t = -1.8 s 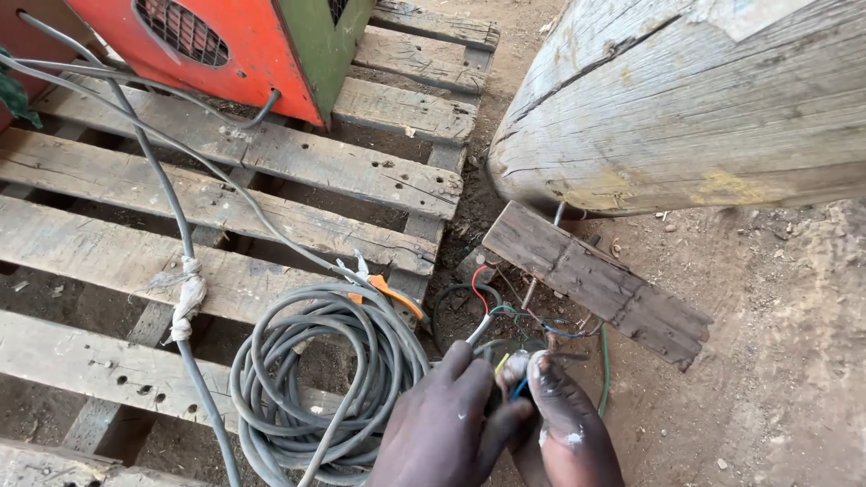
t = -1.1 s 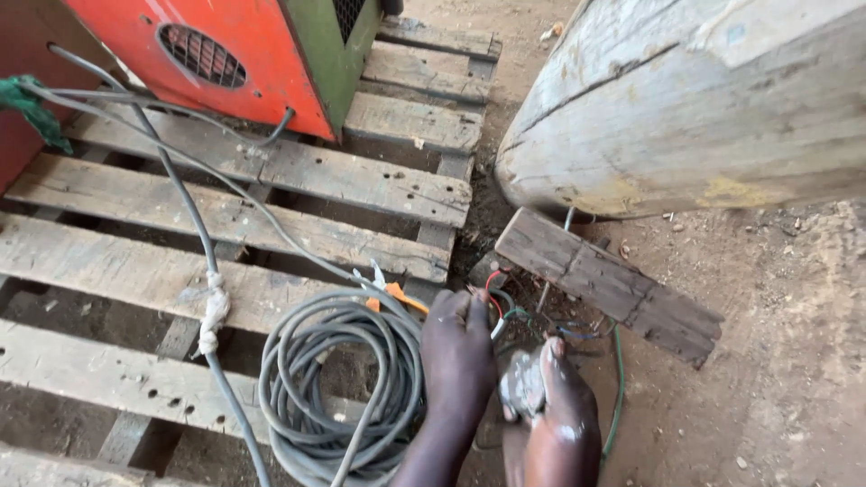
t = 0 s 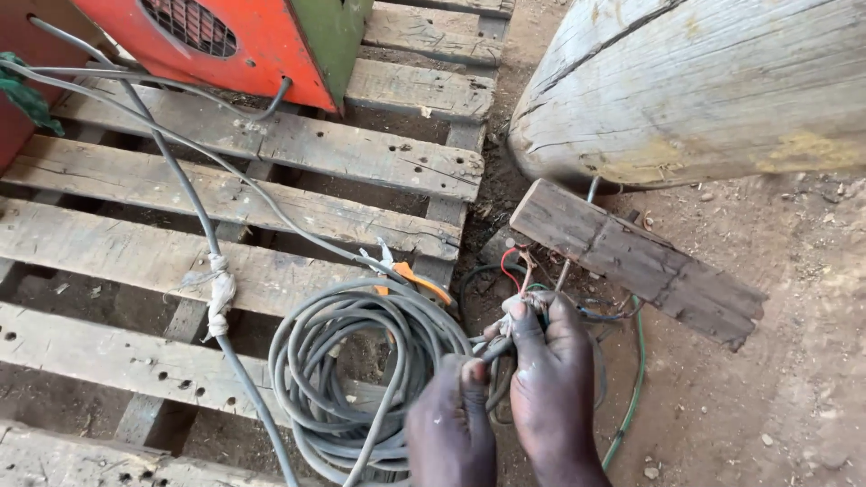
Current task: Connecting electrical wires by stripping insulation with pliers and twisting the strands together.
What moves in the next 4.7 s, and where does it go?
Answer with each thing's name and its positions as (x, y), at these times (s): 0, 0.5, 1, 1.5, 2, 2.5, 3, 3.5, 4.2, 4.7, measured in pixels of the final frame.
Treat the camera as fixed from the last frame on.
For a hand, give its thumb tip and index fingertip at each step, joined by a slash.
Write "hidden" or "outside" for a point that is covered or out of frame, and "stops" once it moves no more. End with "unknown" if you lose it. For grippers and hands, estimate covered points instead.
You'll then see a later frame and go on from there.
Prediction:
thick grey cable with blue and yellow leads: (495, 350) (512, 360) (507, 363) (507, 315) (500, 293) (509, 299) (510, 310) (508, 309) (530, 296) (522, 300)
left hand: (485, 370)/(488, 387) (499, 345)/(488, 362) (497, 278)/(484, 305) (514, 251)/(504, 256) (507, 233)/(502, 237) (518, 256)/(512, 264) (526, 259)/(521, 273) (521, 259)/(514, 255) (515, 231)/(513, 266) (497, 233)/(501, 227)
right hand: (519, 307)/(515, 317) (533, 318)/(524, 316) (527, 319)/(517, 308) (538, 291)/(530, 303) (533, 275)/(529, 279) (539, 297)/(528, 289) (521, 289)/(518, 277) (522, 301)/(515, 295) (592, 373)/(587, 353) (604, 369)/(591, 352)

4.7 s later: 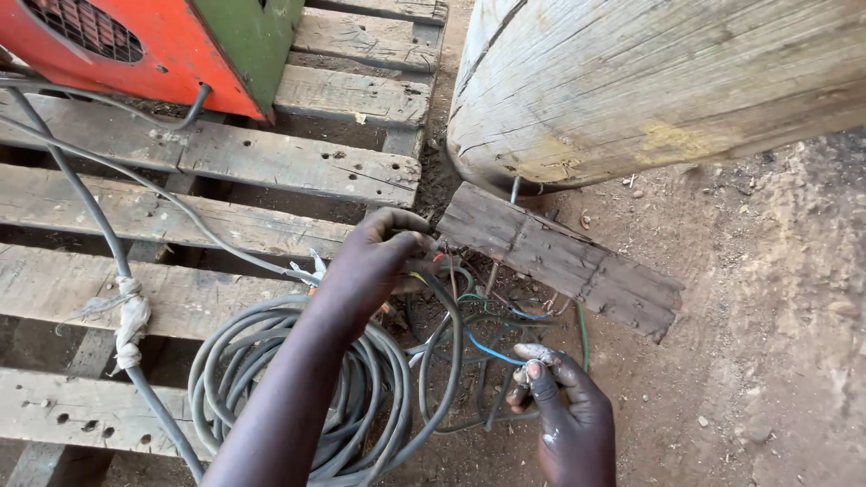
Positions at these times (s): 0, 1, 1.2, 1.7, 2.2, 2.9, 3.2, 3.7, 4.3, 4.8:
thick grey cable with blue and yellow leads: (449, 303) (438, 281) (441, 279) (442, 279) (452, 295) (449, 291) (452, 290) (473, 327) (454, 320) (459, 342)
dark wooden block with nails: (560, 260) (560, 260) (560, 260) (560, 260) (560, 260) (560, 260) (560, 260) (560, 260) (560, 260) (528, 259)
left hand: (417, 236)/(422, 230) (538, 317)/(524, 333) (542, 314)/(530, 333) (538, 312)/(532, 318) (544, 340)/(537, 340) (534, 342)/(529, 353) (535, 340)/(529, 356) (465, 292)/(459, 282) (450, 249)/(445, 254) (447, 252)/(440, 253)
right hand: (534, 366)/(522, 350) (572, 342)/(556, 329) (570, 337)/(571, 309) (555, 324)/(553, 311) (564, 336)/(547, 335) (563, 330)/(556, 337) (561, 318)/(555, 321) (554, 309)/(550, 314) (563, 311)/(549, 322) (556, 305)/(546, 314)

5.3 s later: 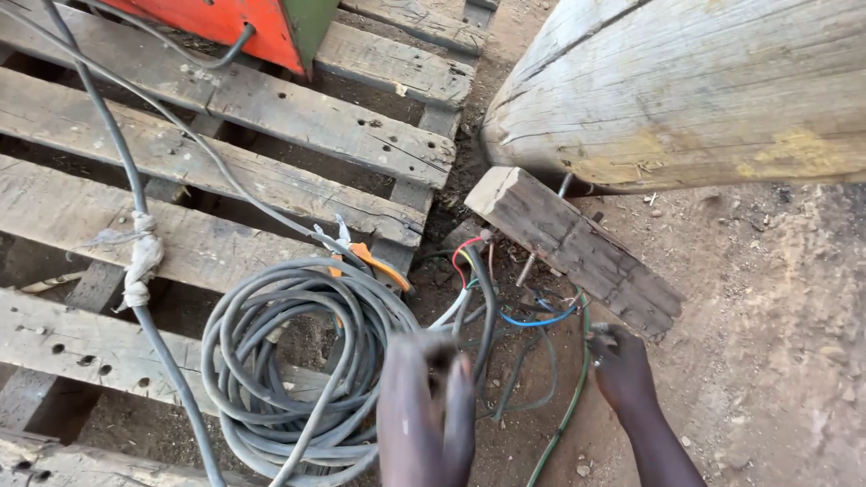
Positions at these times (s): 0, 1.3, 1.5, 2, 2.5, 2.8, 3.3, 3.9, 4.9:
green and tan twin wire: (586, 363) (613, 386) (638, 418) (627, 374) (604, 364) (609, 360) (560, 364) (579, 343) (517, 287)
left hand: (460, 356)/(458, 349) (596, 434)/(593, 438) (603, 472)/outside (614, 394)/(606, 353) (535, 334)/(525, 351) (392, 280)/(396, 300) (517, 352)/(503, 371) (475, 295)/(473, 296) (473, 255)/(477, 247)

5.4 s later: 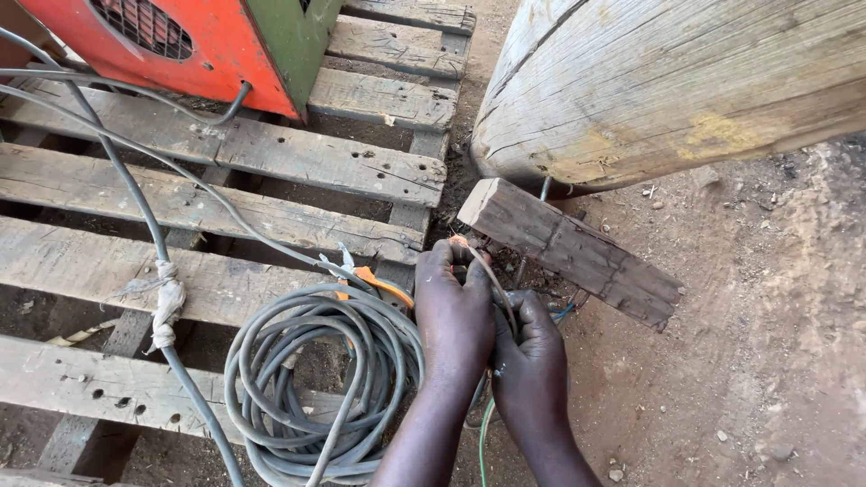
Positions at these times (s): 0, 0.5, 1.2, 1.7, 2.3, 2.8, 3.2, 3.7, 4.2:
green and tan twin wire: (503, 298) (501, 279) (477, 285) (499, 281) (499, 276) (499, 265) (506, 264) (496, 273) (503, 264)
left hand: (482, 258)/(475, 273) (483, 260)/(481, 258) (468, 266)/(468, 256) (473, 262)/(471, 247) (475, 253)/(478, 253) (481, 263)/(486, 256) stops
right hand: (490, 306)/(487, 316) (491, 255)/(492, 252) (490, 265)/(490, 259) (482, 260)/(467, 264) (488, 268)/(486, 260) (495, 250)/(494, 266) (496, 262)/(509, 251) (488, 269)/(498, 245) (489, 263)/(480, 266)

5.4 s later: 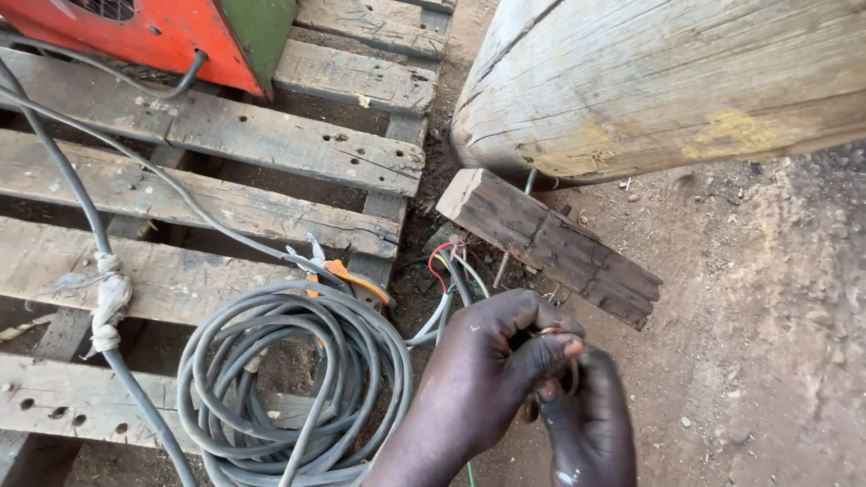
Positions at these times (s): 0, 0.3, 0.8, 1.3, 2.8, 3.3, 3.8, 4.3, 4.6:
green and tan twin wire: (563, 365) (547, 365) (542, 367) (542, 368) (574, 371) (568, 340) (562, 336) stops
left hand: (576, 337)/(562, 357) (542, 311)/(505, 345) (530, 320)/(513, 347) (532, 338)/(530, 318) (547, 335)/(537, 348) (544, 319)/(538, 342) (555, 304)/(534, 312) (535, 303)/(535, 321) (547, 309)/(537, 314)
right hand: (551, 379)/(553, 340) (569, 365)/(572, 362) (566, 368)/(563, 367) (571, 366)/(566, 361) (592, 359)/(575, 360) (558, 313)/(552, 286) (563, 323)/(565, 330) (564, 312)/(562, 308) (566, 316)/(562, 323)

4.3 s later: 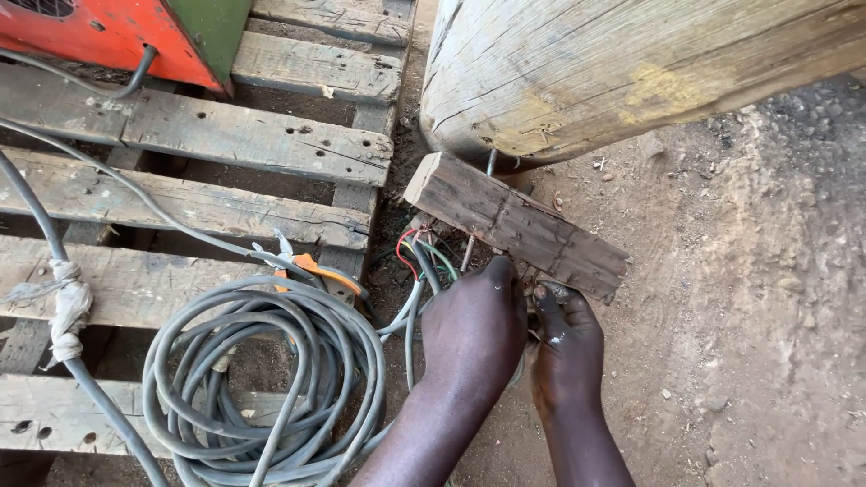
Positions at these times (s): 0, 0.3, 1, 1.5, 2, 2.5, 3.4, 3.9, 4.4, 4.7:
left hand: (506, 283)/(508, 301) (517, 288)/(509, 294) (525, 330)/(520, 333) (531, 341)/(537, 316) (530, 345)/(525, 347) (545, 358)/(522, 327) (516, 334)/(510, 331) (508, 349)/(504, 351) (517, 368)/(516, 360) (525, 362)/(524, 361)
right hand: (538, 291)/(536, 287) (540, 295)/(536, 302) (536, 289)/(536, 296) (542, 288)/(528, 277) (536, 280)/(531, 292) (549, 299)/(534, 290) (528, 285)/(511, 281) (559, 288)/(550, 286) (536, 293)/(540, 291) (542, 288)/(538, 309)

